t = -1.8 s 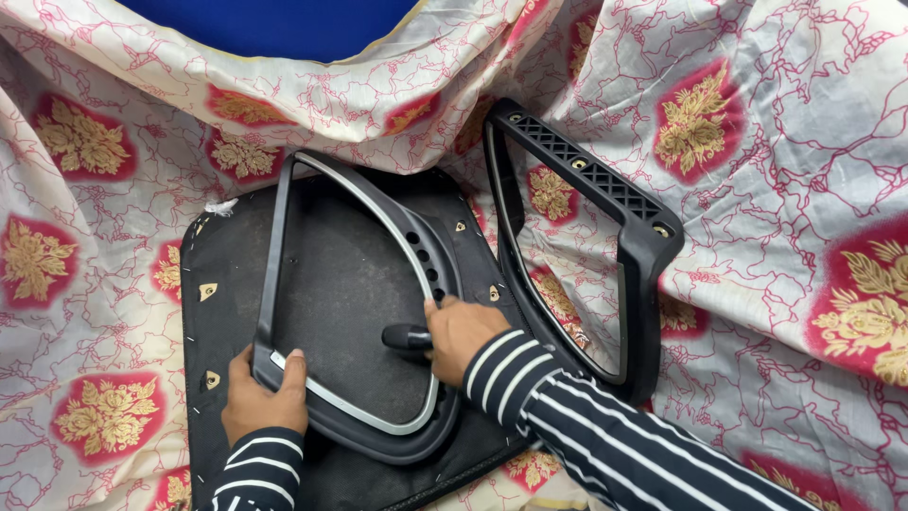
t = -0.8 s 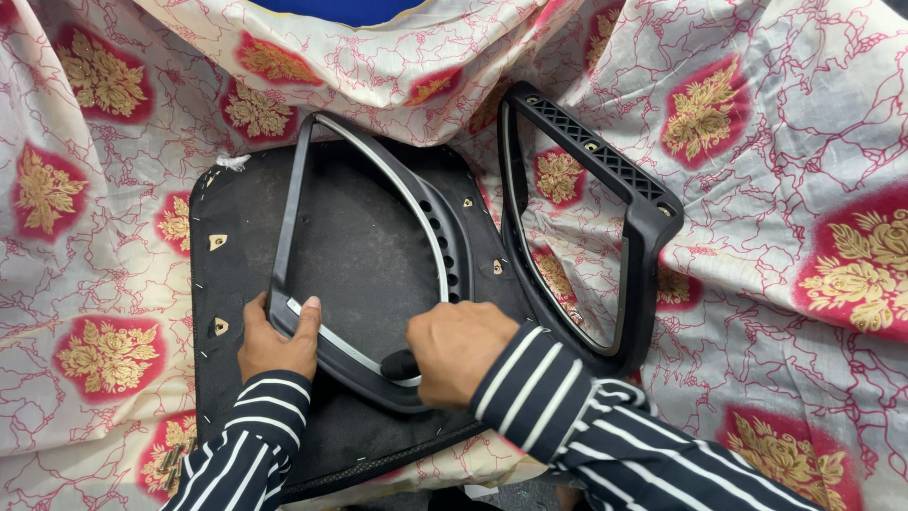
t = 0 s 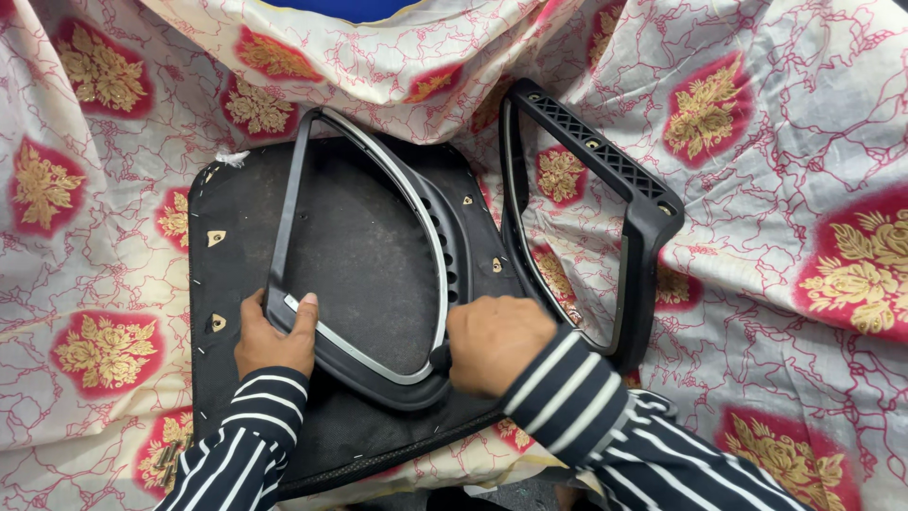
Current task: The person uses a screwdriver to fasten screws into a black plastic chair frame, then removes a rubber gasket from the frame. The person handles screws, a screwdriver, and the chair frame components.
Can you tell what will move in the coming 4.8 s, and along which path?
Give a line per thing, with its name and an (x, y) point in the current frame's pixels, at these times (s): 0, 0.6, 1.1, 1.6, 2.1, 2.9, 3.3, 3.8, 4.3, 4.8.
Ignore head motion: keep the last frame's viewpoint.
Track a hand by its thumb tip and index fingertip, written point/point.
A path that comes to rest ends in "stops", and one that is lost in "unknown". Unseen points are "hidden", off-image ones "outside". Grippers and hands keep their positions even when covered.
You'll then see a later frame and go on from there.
black armrest frame with silver trim: (367, 260) (365, 260) (370, 260) (366, 259) (364, 259) (352, 258) (359, 256) (375, 245) (371, 234) (367, 235)
black-handled screwdriver: (441, 359) (449, 304) (451, 270) (442, 224) (430, 205) (417, 161) (380, 221) (382, 236) stops
left hand: (313, 298)/(258, 294) (310, 301)/(255, 297) (312, 298)/(259, 295) (312, 300)/(259, 295) (312, 299)/(259, 295) (298, 304)/(245, 302) (309, 314)/(245, 309) (351, 166)/(328, 187) (354, 160)/(349, 176) (316, 138)/(328, 158)
right hand: (470, 360)/(475, 343) (467, 306)/(484, 292) (470, 271)/(490, 259) (462, 227)/(478, 215) (451, 202)/(463, 190) (418, 185)/(434, 177) (407, 235)/(397, 200) stops

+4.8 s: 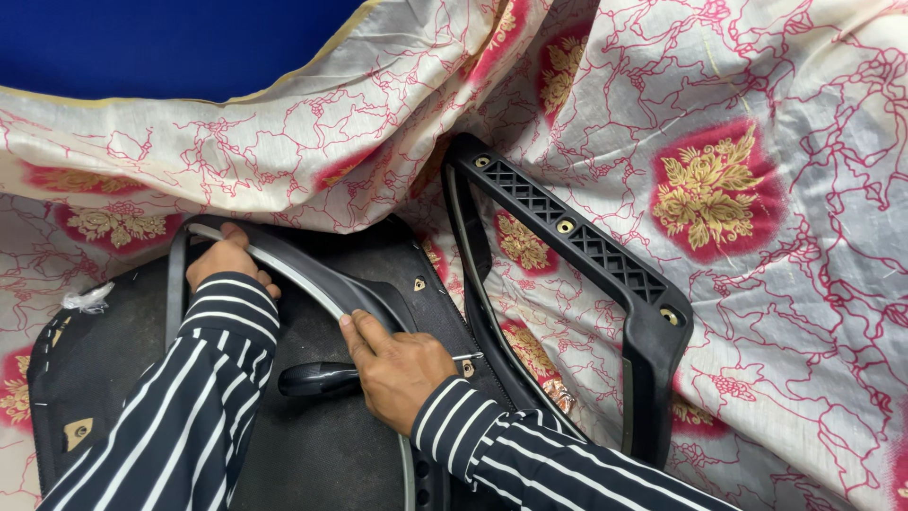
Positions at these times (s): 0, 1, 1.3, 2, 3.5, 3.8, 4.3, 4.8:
black armrest frame with silver trim: (305, 376) (307, 374) (312, 376) (346, 382) (251, 443) stops
black-handled screwdriver: (324, 379) (321, 384) (325, 380) (381, 310) outside outside outside outside
black chair seat: (277, 419) (277, 419) (277, 419) (277, 419) (280, 421) (274, 430) (262, 442) (277, 431)
left hand: (220, 221)/(246, 238) (225, 209)/(247, 231) (237, 214)/(251, 238) outside outside outside outside outside
right hand: (364, 366)/(348, 316) (362, 370)/(345, 320) (370, 368)/(348, 316) (409, 336)/(401, 281) outside outside outside outside

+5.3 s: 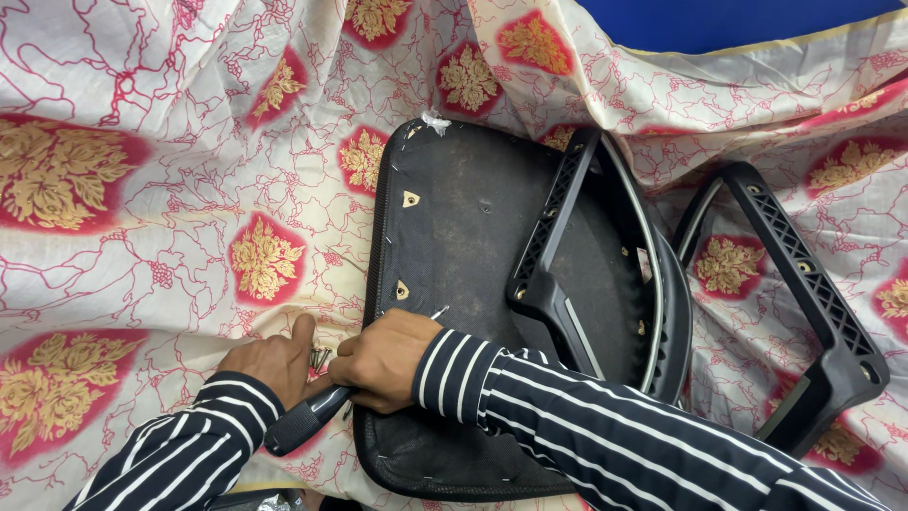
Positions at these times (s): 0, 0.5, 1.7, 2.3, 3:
black-handled screwdriver: (315, 413) (314, 411) (307, 401) (325, 410) (339, 396)
black chair seat: (511, 301) (510, 305) (503, 305) (506, 308) (504, 319)
bunch of metal screws: (321, 358) hidden (315, 254) (323, 267) (323, 267)
left hand: (331, 377)/(301, 336) (319, 346)/(307, 339) (332, 264)/(294, 249) (308, 329)/(287, 323) (306, 267)/(289, 268)
right hand: (355, 400)/(344, 378) (348, 401)/(355, 380) (340, 392)/(349, 375) (363, 408)/(366, 382) (363, 396)/(361, 375)

